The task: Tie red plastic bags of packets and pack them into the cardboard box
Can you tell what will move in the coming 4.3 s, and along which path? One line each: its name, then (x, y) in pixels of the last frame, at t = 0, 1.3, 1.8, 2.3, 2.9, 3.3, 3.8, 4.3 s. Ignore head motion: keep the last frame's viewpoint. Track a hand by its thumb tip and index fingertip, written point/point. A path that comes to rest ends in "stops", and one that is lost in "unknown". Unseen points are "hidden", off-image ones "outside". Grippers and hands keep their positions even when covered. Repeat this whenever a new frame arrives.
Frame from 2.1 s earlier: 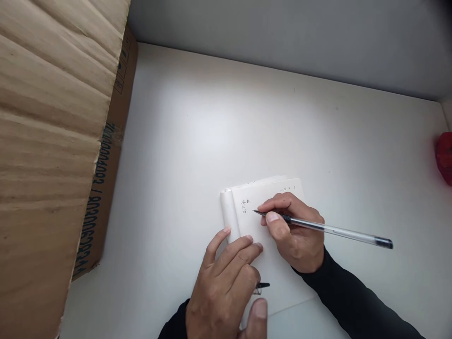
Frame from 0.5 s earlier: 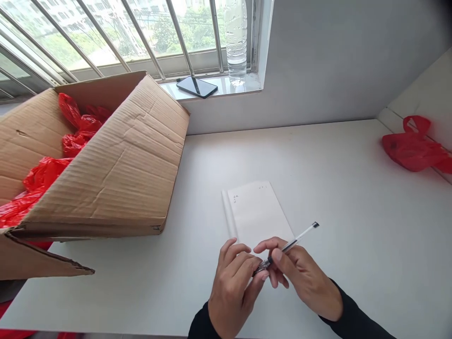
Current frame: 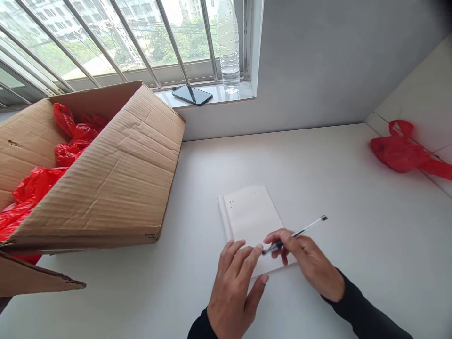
clear pen with black grip: (295, 235) (333, 206) stops
pen cap with black clip: (270, 250) (344, 220) stops
red plastic bag of packets: (400, 152) (361, 167) (270, 271) (271, 269) (256, 265) (250, 260) (250, 262) (247, 255)
left hand: (258, 275)/(265, 255) (256, 243)/(266, 229) (239, 291)/(238, 272) (243, 308)/(239, 282) (232, 266)/(236, 256) (208, 260)/(210, 256) (210, 264)/(214, 259) (180, 261)/(180, 258)
right hand: (284, 233)/(267, 244) (375, 162)/(372, 160) unknown

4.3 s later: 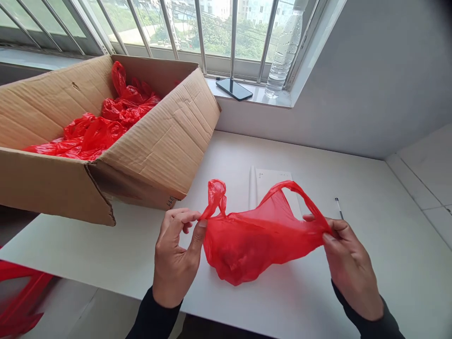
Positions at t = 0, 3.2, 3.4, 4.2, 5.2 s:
red plastic bag of packets: (251, 243) (245, 263) (245, 264) (244, 263) (242, 258)
left hand: (203, 224)/(203, 221) (219, 257)/(214, 226) (219, 253)/(211, 223) (221, 256)/(209, 223) (219, 255)/(215, 223)

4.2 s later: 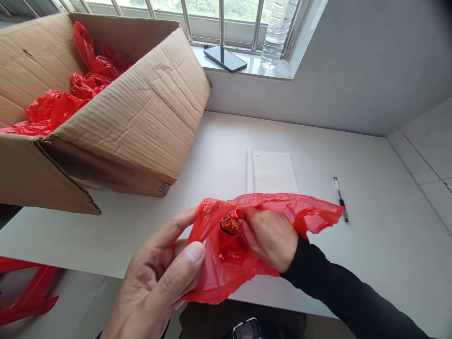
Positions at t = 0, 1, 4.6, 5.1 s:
red plastic bag of packets: (239, 245) (237, 240) (248, 243) (246, 244)
right hand: (245, 221)/(248, 226) (232, 223)/(232, 218) (260, 218)/(255, 217) (241, 224)/(238, 225)

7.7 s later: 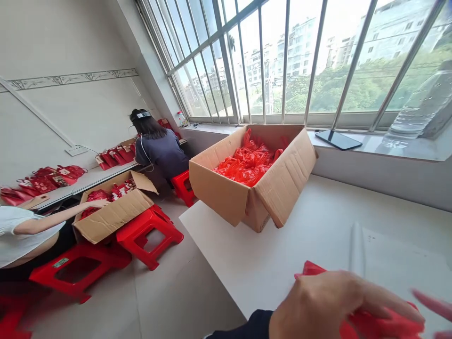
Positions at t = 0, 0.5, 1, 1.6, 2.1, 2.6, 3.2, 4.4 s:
red plastic bag of packets: (371, 318) (375, 309) (357, 317) outside (340, 334) outside (340, 338) (309, 187)
left hand: outside/(408, 315) (375, 311)/(371, 311) outside/(367, 290) (345, 258)/(365, 292) (376, 306)/(382, 279) (352, 306)/(374, 291) (317, 285)/(333, 257) (264, 270)/(263, 254)

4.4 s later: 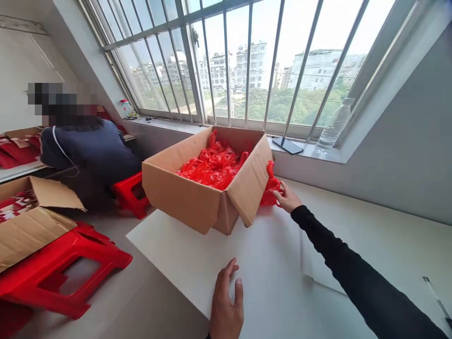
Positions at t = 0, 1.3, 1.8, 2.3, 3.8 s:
red plastic bag of packets: (270, 188) (274, 191) (269, 189) (269, 196) (283, 225)
right hand: (272, 189)/(276, 183) (311, 290)/(298, 255) (273, 184)/(281, 174) (280, 172)/(284, 169) (296, 209)/(294, 214)

